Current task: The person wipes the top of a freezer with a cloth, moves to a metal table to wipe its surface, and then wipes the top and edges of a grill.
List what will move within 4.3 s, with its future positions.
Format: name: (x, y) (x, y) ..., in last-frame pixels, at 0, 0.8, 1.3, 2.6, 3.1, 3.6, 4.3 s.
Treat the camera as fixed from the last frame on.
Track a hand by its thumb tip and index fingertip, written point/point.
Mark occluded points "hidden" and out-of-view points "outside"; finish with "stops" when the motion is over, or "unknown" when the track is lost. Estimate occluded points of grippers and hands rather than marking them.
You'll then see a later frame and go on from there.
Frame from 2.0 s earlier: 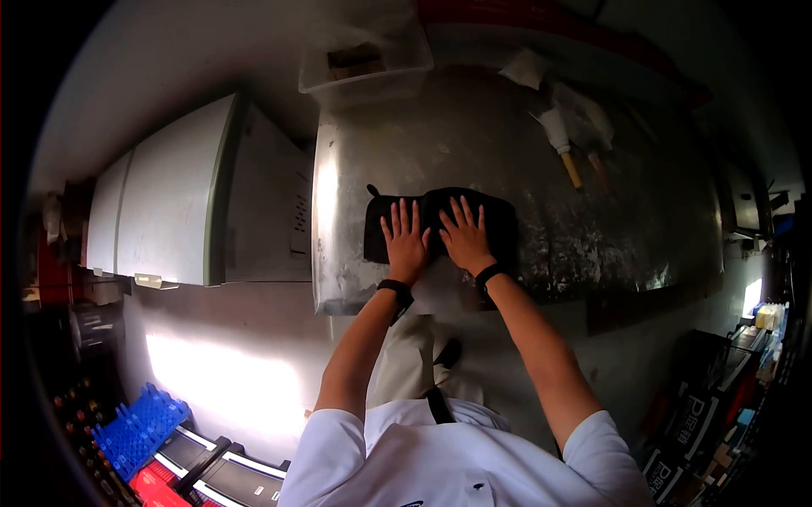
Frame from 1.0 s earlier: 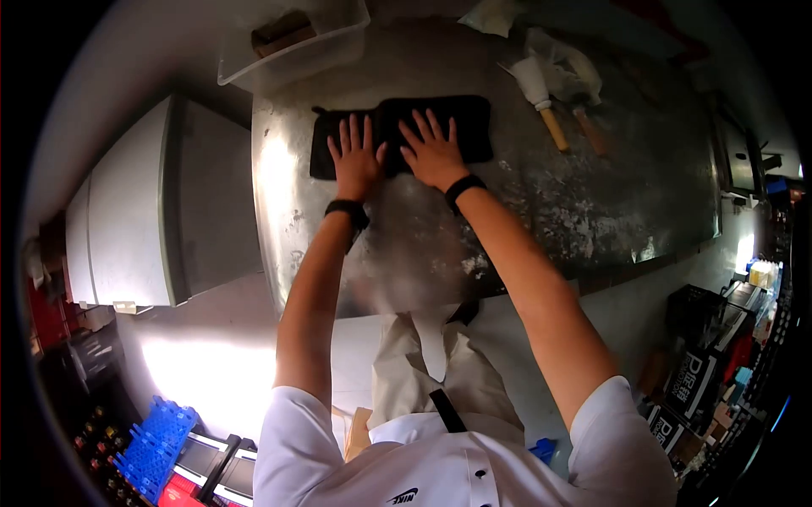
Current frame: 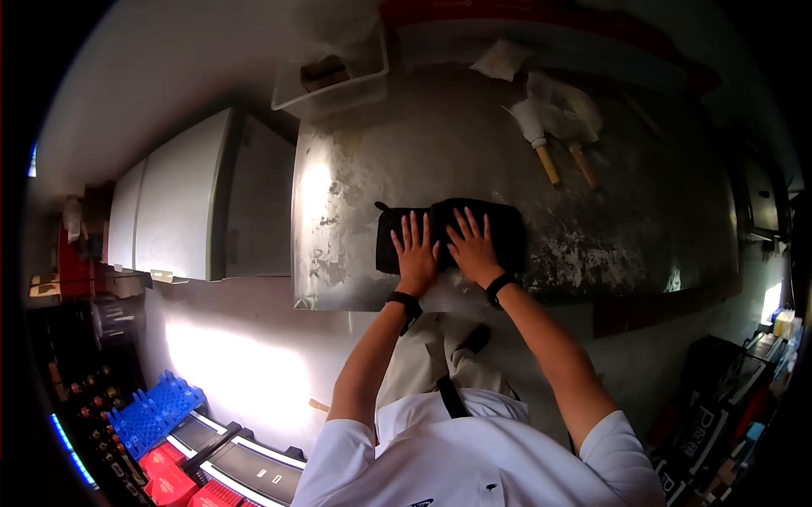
black cloth: (448, 236) (439, 105) (458, 170) (494, 265) (553, 262) (650, 260) (636, 265)
left hand: (437, 238)/(424, 210) (431, 101)/(420, 79) (450, 174)/(430, 146) (476, 264)/(456, 238) (543, 264)/(524, 240) (646, 262)/(639, 237) (634, 273)/(628, 246)
right hand: (448, 242)/(445, 218) (439, 106)/(440, 88) (468, 178)/(467, 153) (483, 286)/(488, 254) unknown

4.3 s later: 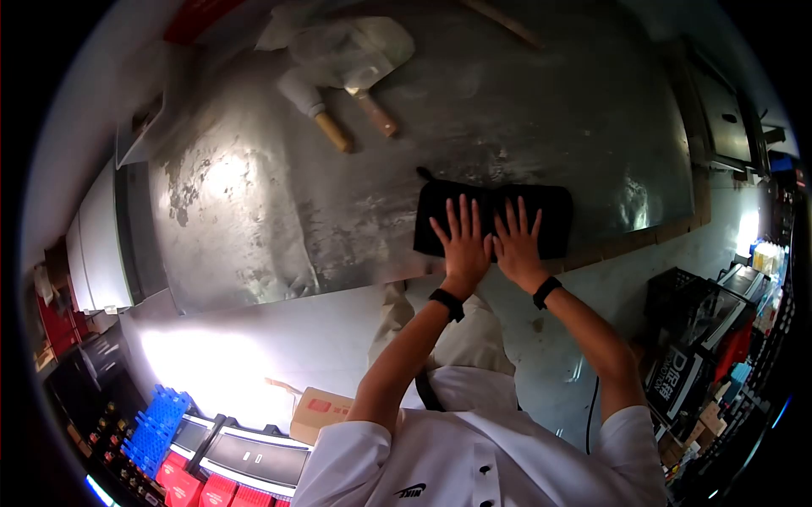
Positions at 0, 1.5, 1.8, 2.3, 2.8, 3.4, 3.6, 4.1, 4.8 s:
black cloth: (494, 219) (454, 250) (461, 206) (459, 151) (440, 240) (416, 164) (418, 194) (400, 246) (394, 224)
left hand: (490, 231)/(471, 197) (455, 264)/(418, 237) (461, 198)/(416, 180) (457, 145)/(416, 123) (437, 251)/(402, 227) (411, 160)/(376, 139) (414, 202)/(386, 175) (389, 252)/(365, 225) (391, 234)/(364, 211)
right hand: (494, 234)/(495, 208) (459, 270)/(453, 243) (467, 204)/(461, 176) (461, 152)/(458, 125) (443, 254)/(435, 223) (416, 165)/(411, 139) (421, 210)/(416, 183) (394, 257)/(388, 228) (397, 240)/(387, 213)

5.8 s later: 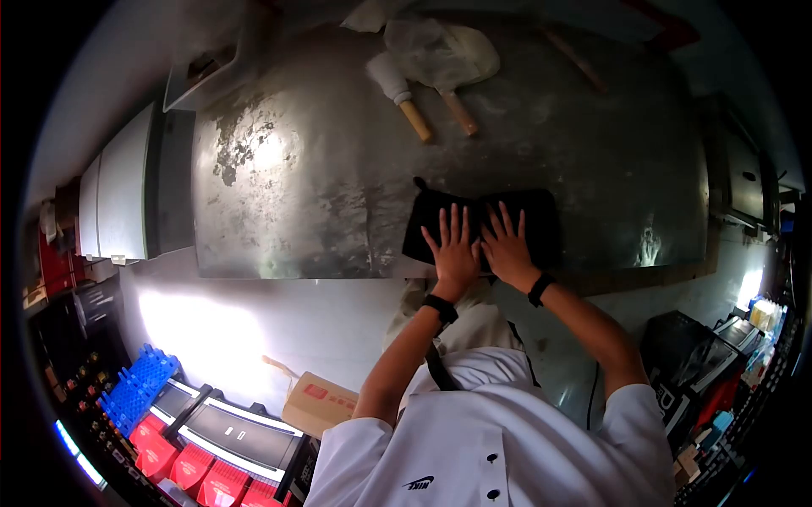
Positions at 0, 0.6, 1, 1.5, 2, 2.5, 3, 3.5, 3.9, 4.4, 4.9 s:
black cloth: (481, 231) (419, 191) (431, 254) (402, 203) (391, 162) (447, 249) (522, 180) (521, 193) (506, 269) (508, 243) (522, 194)
left hand: (477, 236)/(463, 205) (409, 210)/(392, 182) (418, 276)/(399, 249) (390, 205)/(372, 178) (381, 161)/(369, 133) (441, 257)/(424, 224) (518, 178)/(504, 147) (516, 200)/(503, 169) (505, 287)/(496, 255) (512, 248)/(500, 216) (512, 198)/(493, 172)
right hand: (482, 239)/(478, 214) (417, 215)/(413, 191) (424, 285)/(417, 258) (394, 209)/(390, 186) (388, 168)/(390, 145) (446, 271)/(448, 244) (522, 184)/(526, 160) (519, 209)/(523, 185) (504, 287)/(508, 264) (512, 246)/(515, 223) (520, 197)/(518, 174)

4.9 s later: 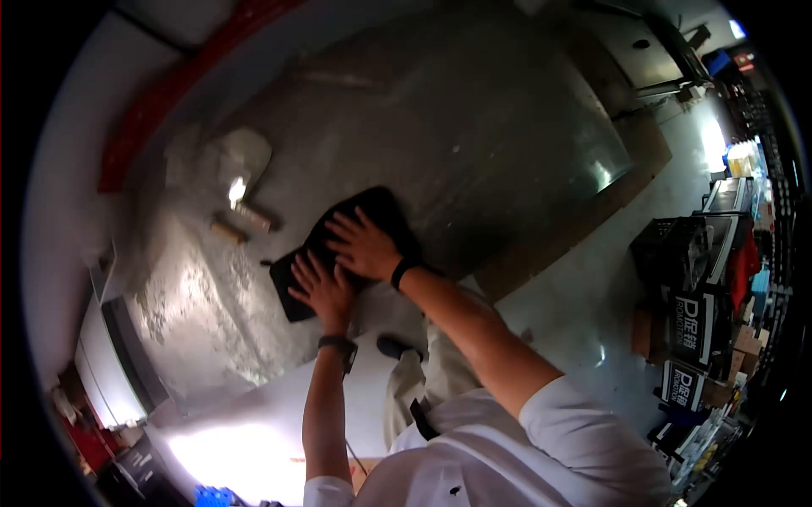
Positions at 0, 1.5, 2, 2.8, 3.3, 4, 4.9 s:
black cloth: (343, 251) (361, 142) (365, 186) (355, 243) (341, 181) (335, 145) (360, 302)
left hand: (337, 260)/(307, 248) (348, 134)/(323, 118) (352, 194)/(325, 176) (348, 243)/(318, 229) (331, 173)/(302, 166) (326, 149)/(302, 136) (347, 314)/(319, 291)
right hand: (337, 257)/(326, 237) (366, 138)/(360, 114) (368, 193)/(355, 169) (362, 243)/(345, 221) (346, 172)/(333, 151) (340, 147)/(330, 127) (364, 312)/(347, 289)

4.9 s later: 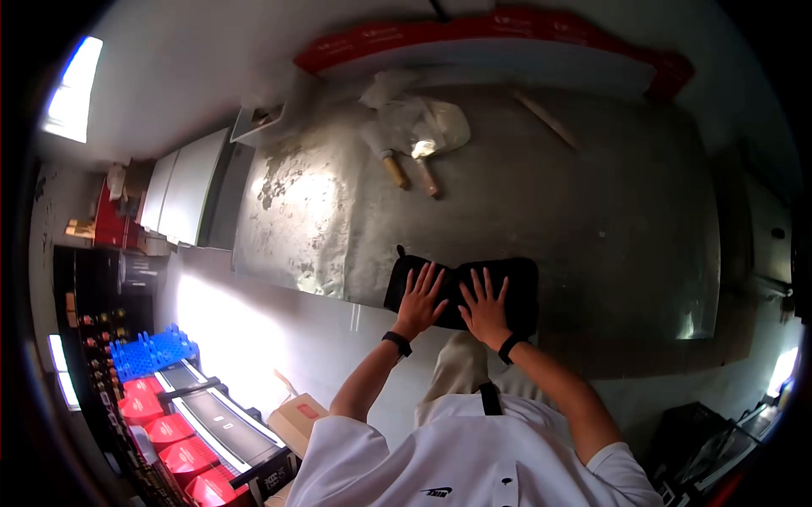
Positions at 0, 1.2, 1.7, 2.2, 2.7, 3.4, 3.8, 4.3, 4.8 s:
black cloth: (462, 294) (568, 308) (610, 313) (499, 301) (523, 303) (687, 293) (686, 293) (661, 309) (666, 202)
left hand: (445, 297)/(439, 265) (555, 311)/(552, 280) (600, 321)/(605, 293) (476, 307)/(474, 277) unknown
right hand: (459, 304)/(459, 278) (569, 319)/(578, 295) (610, 323)/(620, 302) (492, 316)/(503, 289) (514, 320)/(522, 289) (691, 304)/(696, 282) (685, 303)/(692, 280) (659, 322)/(664, 295) (664, 208)/(668, 185)

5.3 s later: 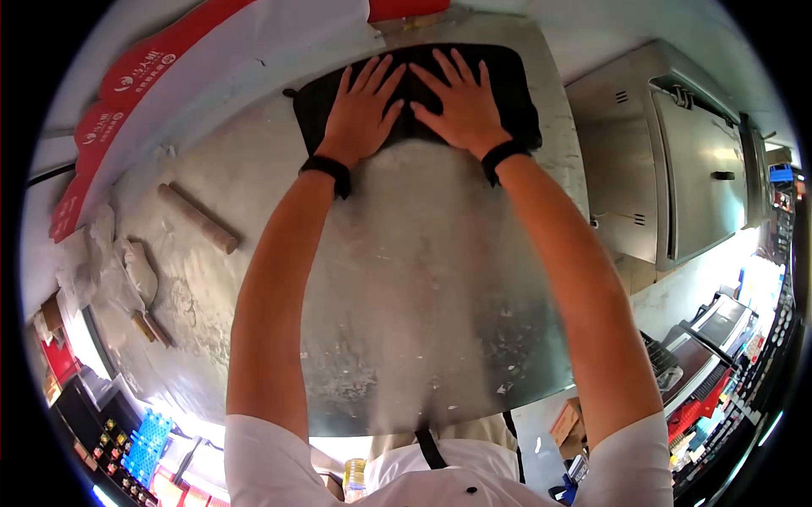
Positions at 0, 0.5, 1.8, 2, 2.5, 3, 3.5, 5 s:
black cloth: (415, 98) (413, 87) (414, 413) (383, 408) (360, 354) (322, 243) (298, 148) (370, 398)
wooden rolling pin: (198, 217) (198, 217) (198, 217) (198, 217) (198, 217) (190, 221) (175, 185) (173, 298)
left hand: (398, 96)/(405, 61) (399, 90)/(395, 57) (409, 426)/(403, 408) (377, 414)/(369, 396) (355, 355)/(349, 325) (309, 250)/(305, 210) (278, 153)/(279, 116) (363, 405)/(356, 387)
right hand: (412, 102)/(414, 62) (415, 92)/(423, 55) (419, 423)/(412, 402) (386, 414)/(378, 393) (367, 360)/(361, 332) (327, 252)/(319, 208) (296, 156)/(292, 115) (372, 409)/(367, 390)

